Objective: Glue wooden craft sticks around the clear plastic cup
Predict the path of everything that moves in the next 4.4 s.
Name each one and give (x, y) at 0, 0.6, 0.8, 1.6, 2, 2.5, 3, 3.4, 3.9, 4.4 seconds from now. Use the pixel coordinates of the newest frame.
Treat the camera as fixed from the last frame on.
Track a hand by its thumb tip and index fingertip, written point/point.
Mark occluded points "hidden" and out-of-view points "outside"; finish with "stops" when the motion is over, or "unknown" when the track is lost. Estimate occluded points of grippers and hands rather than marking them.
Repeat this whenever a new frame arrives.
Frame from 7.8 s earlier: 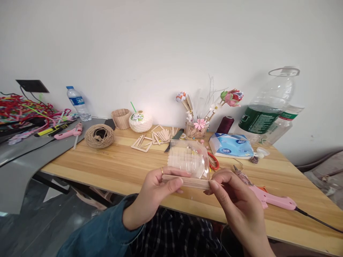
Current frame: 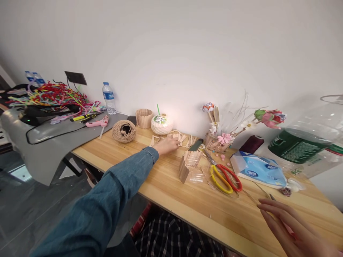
wooden craft stick: hidden (220, 200) (219, 176) (199, 179) (191, 181) (185, 183) (184, 181) (184, 178) stops
left hand: (177, 146)/(175, 150) (225, 179)/(228, 183) (219, 174)/(228, 170) (168, 142)/(169, 143) (178, 155)/(189, 158) (183, 165)/(194, 167) (184, 168)/(189, 172) stops
right hand: (262, 219)/(258, 206) (226, 189)/(226, 171) (220, 176)/(219, 165) unknown

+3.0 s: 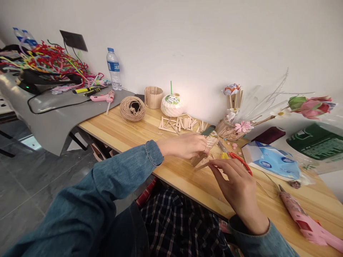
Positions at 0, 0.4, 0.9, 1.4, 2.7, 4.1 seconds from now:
wooden craft stick: (203, 166) (203, 163) (202, 162) (202, 161) (200, 160) (206, 160)
right hand: (212, 165)/(210, 164) (210, 163)/(210, 163) (210, 160)/(209, 159) (209, 160)/(208, 159) (207, 158)/(207, 157) (202, 159)/(208, 160)

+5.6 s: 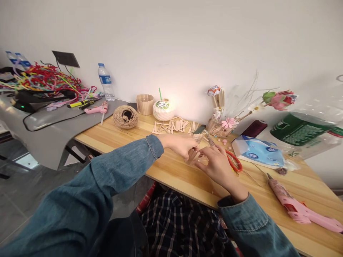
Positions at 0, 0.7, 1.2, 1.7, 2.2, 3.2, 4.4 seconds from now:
clear plastic cup covered with craft sticks: (197, 150) (196, 151) (195, 150) (196, 150) (210, 147) (213, 153) (202, 148)
wooden craft stick: (195, 157) (195, 158) (194, 158) (195, 158) (214, 152) (220, 161) hidden
left hand: (188, 160)/(194, 157) (193, 159)/(191, 160) (193, 158)/(191, 160) (191, 164)/(200, 155) (207, 173)/(209, 142) (209, 170)/(217, 162) (179, 139)/(179, 148)
right hand: (194, 160)/(198, 157) (197, 156)/(198, 160) (196, 157)/(198, 159) (196, 158)/(198, 160) (219, 149)/(216, 156) (224, 158)/(218, 160) (212, 151)/(213, 141)

